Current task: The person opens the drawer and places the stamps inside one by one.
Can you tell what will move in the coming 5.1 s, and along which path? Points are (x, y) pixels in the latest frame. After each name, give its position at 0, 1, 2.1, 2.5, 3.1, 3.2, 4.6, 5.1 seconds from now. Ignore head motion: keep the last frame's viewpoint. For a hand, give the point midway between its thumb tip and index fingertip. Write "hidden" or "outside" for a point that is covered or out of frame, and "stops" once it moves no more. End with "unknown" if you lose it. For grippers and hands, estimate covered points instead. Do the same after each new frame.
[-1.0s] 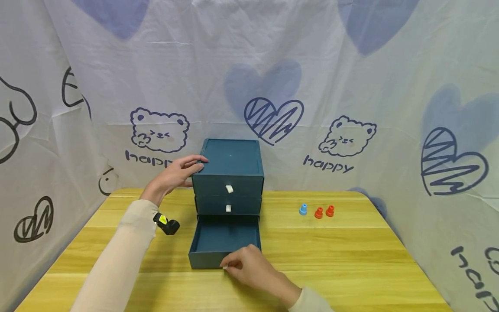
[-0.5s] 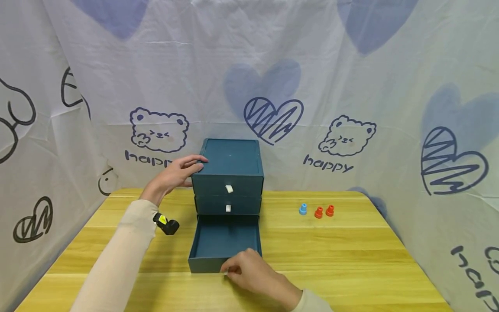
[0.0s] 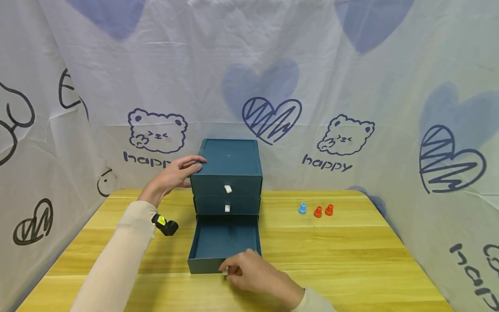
small red stamp: (317, 212) (317, 212) (317, 212) (318, 212) (318, 210) (318, 211) (313, 211) (303, 206)
right hand: (224, 269) (258, 229) (305, 203) (309, 203) (308, 206) (308, 207) (305, 207) (297, 201)

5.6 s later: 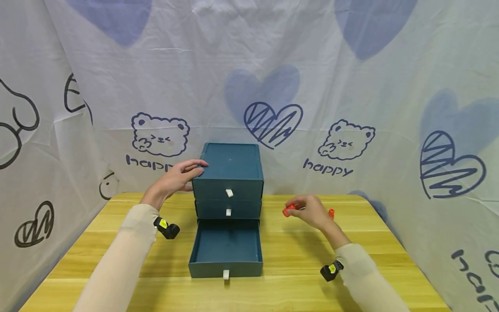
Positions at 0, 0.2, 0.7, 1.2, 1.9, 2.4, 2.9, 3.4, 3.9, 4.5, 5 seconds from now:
small red stamp: (289, 211) (284, 212) (273, 217) (265, 220) (250, 225) (240, 229) (230, 234) (226, 240) (219, 253) stops
right hand: (283, 206) (278, 209) (268, 213) (259, 216) (246, 221) (236, 225) (227, 230) (224, 235) (225, 236) (237, 227) (261, 220)

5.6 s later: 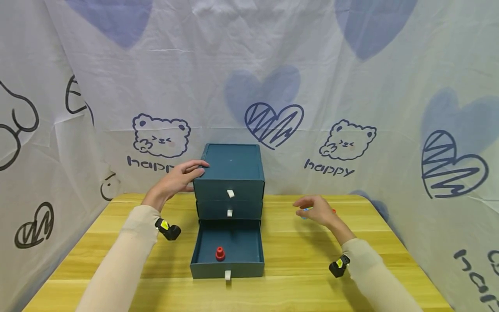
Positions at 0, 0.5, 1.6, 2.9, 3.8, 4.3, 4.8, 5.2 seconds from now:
small blue stamp: (305, 213) (305, 213) (304, 214) (295, 216) (277, 224) (266, 229) (256, 232) (249, 236)
right hand: (291, 206) (300, 204) (300, 211) (291, 215) (275, 223) (264, 227) (253, 230) (246, 234)

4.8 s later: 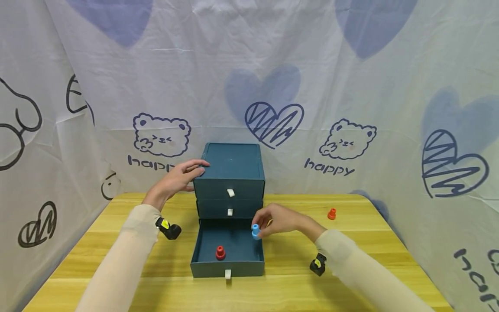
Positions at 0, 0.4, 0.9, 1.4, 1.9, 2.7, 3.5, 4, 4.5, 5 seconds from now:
small blue stamp: (256, 231) (249, 235) (241, 238) (234, 237) (228, 244) stops
right hand: (253, 229) (247, 233) (241, 235) (234, 234) (231, 232) (246, 225) (282, 208) (306, 201) (321, 203) (325, 207)

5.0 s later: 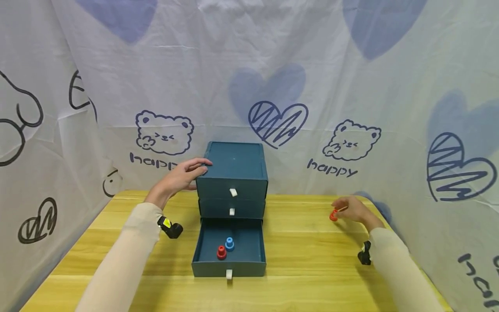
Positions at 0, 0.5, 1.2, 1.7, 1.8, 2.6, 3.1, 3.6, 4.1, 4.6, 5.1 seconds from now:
small red stamp: (334, 215) (335, 214) (332, 216) (319, 211) (316, 213) (295, 216) (282, 224) (266, 230) (255, 234) (251, 240) (255, 248)
right hand: (328, 208) (329, 212) (324, 215) (311, 210) (308, 211) (288, 215) (276, 222) (259, 228) (249, 233) (245, 237) (245, 239)

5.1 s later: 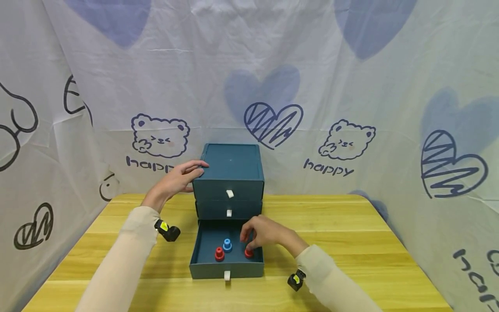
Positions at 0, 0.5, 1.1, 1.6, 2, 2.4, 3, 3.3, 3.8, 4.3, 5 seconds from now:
dark teal drawer with white pull tab: (227, 253) (227, 253) (227, 253) (227, 253) (227, 253) (227, 254) (227, 249) (228, 245) (228, 240) (228, 236) (228, 232)
right hand: (243, 240) (243, 239) (242, 250) (234, 260) (228, 275) (225, 275) (225, 263) (226, 256) (226, 248) (226, 240) (226, 232)

